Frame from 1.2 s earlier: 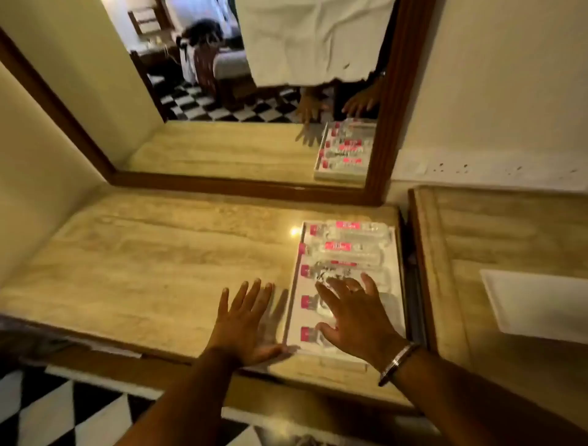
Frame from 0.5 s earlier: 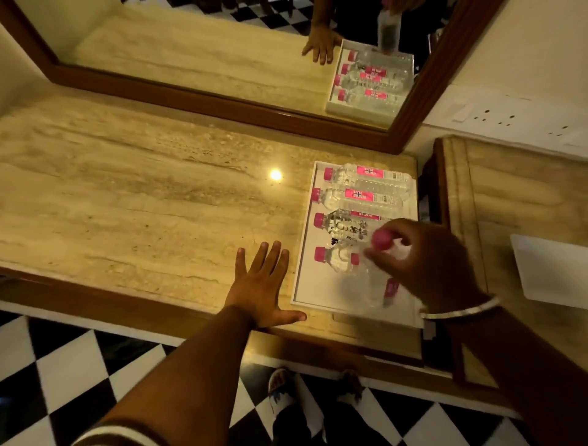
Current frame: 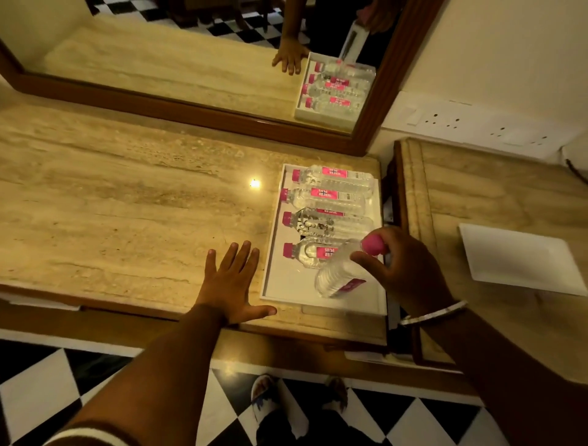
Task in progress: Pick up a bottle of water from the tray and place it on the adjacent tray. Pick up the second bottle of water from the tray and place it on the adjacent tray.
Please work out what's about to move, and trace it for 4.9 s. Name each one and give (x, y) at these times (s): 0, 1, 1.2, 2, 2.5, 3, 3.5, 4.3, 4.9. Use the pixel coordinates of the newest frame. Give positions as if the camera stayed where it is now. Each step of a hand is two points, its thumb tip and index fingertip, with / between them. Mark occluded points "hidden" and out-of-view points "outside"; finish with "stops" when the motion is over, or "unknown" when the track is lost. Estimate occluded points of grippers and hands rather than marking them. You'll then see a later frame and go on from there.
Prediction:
clear water bottle with pink cap: (345, 268) (582, 252) (548, 243) (525, 242) stops
clear water bottle with pink cap: (324, 253) (324, 253) (324, 253) (324, 253) (324, 253) (328, 257) (340, 243) (432, 269) outside
left hand: (276, 307)/(254, 247) (519, 315)/(444, 251) (515, 321)/(455, 256) (513, 322)/(459, 257) (318, 317)/(265, 256) (272, 306)/(247, 242) (271, 304)/(247, 242) (338, 303)/(310, 224) (539, 353)/(469, 269)
right hand: (352, 256)/(368, 245) outside outside outside (396, 295)/(395, 242) (301, 271)/(303, 250) (305, 244)/(321, 220) (463, 241)/(468, 233) outside

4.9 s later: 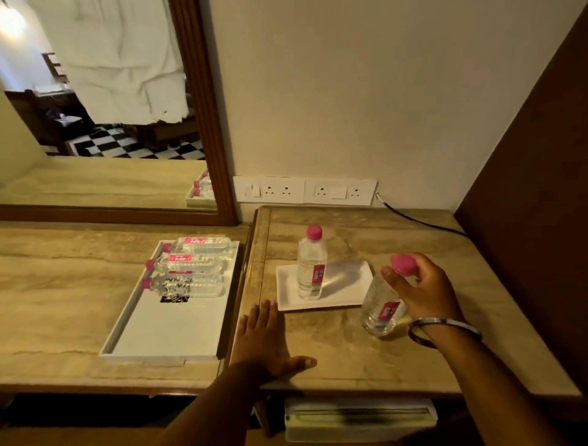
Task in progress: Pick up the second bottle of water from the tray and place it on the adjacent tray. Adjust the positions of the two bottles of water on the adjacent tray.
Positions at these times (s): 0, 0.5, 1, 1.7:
clear water bottle with pink cap: (387, 299) (349, 260) (349, 259) (356, 269)
left hand: (317, 360)/(275, 297) (314, 353)/(275, 295) (311, 311)/(270, 274) (331, 285)/(304, 264)
right hand: (382, 268)/(391, 260) (343, 237)/(352, 228) (361, 242)/(363, 234) (336, 289)/(358, 272)

